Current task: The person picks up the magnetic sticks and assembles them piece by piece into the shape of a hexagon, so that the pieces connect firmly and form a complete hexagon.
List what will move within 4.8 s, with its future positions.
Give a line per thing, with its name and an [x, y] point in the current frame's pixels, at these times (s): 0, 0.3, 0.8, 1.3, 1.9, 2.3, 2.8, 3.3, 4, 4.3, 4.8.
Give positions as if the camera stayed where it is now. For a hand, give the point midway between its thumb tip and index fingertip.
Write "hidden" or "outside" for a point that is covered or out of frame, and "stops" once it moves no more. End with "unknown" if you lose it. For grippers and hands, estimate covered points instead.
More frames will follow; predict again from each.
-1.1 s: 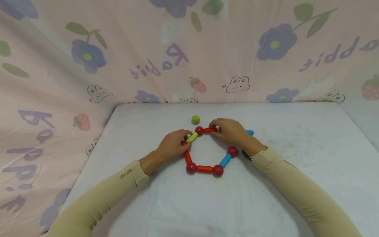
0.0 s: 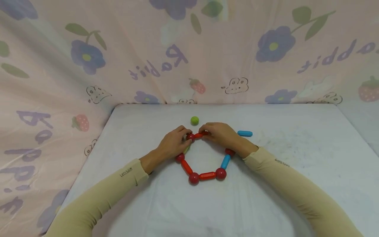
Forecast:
magnetic stick and ball assembly: [207, 176] [207, 177] [207, 176] [207, 175] [207, 175] [206, 175] [206, 175] [206, 175] [207, 175] [206, 175] [198, 168]
green magnetic ball: [194, 120] [194, 120] [194, 120] [194, 120] [195, 122] [198, 121] [202, 124] [206, 126] [205, 128] [205, 129] [201, 127]
right hand: [203, 136] [202, 137] [207, 130] [199, 119] [197, 123] [199, 123] [204, 125] [208, 127] [208, 130] [214, 136] [216, 129]

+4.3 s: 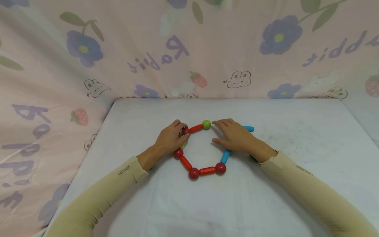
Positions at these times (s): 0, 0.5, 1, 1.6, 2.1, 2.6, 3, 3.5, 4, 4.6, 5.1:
magnetic stick and ball assembly: [207, 171] [199, 164] [202, 167] stops
blue magnetic stick: [248, 128] hidden hidden [246, 129] [247, 128] [244, 127] [237, 120] [224, 119] [217, 121] [211, 125] [210, 126]
left hand: [189, 133] [189, 134] [190, 130] [197, 126] stops
right hand: [215, 132] [217, 125] [236, 123] [251, 131] [252, 131] [247, 129] [241, 122] [227, 123] [220, 124] [214, 128] [213, 128]

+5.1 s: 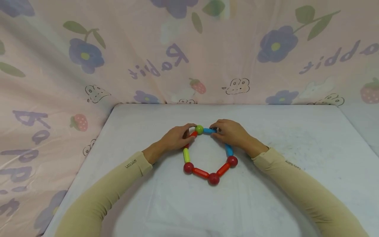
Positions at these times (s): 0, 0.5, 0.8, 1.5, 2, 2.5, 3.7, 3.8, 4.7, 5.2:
magnetic stick and ball assembly: [201, 173] [201, 173] [202, 174] [202, 172] [202, 171] [203, 171] [209, 169] [209, 168] [210, 165] [209, 157]
left hand: [197, 133] [197, 134] [197, 134] [197, 133] [197, 133] [191, 138] [188, 148] [187, 148] [185, 148] [185, 139]
right hand: [213, 133] [214, 134] [219, 134] [228, 136] [223, 133] [229, 140] [237, 154] [237, 153] [240, 150] [242, 144]

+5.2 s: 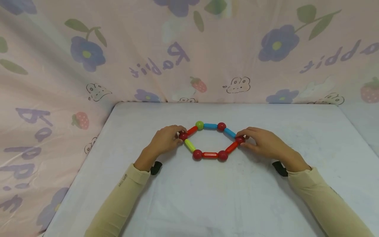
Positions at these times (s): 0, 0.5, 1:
magnetic stick and ball assembly: [210, 155] [209, 148] [210, 144]
red magnetic stick: [191, 131] [191, 126] [193, 121]
green magnetic ball: [200, 125] [199, 120] [199, 114]
blue magnetic stick: [210, 126] [209, 120] [210, 115]
left hand: [186, 138] [186, 133] [188, 127]
right hand: [242, 143] [240, 136] [236, 131]

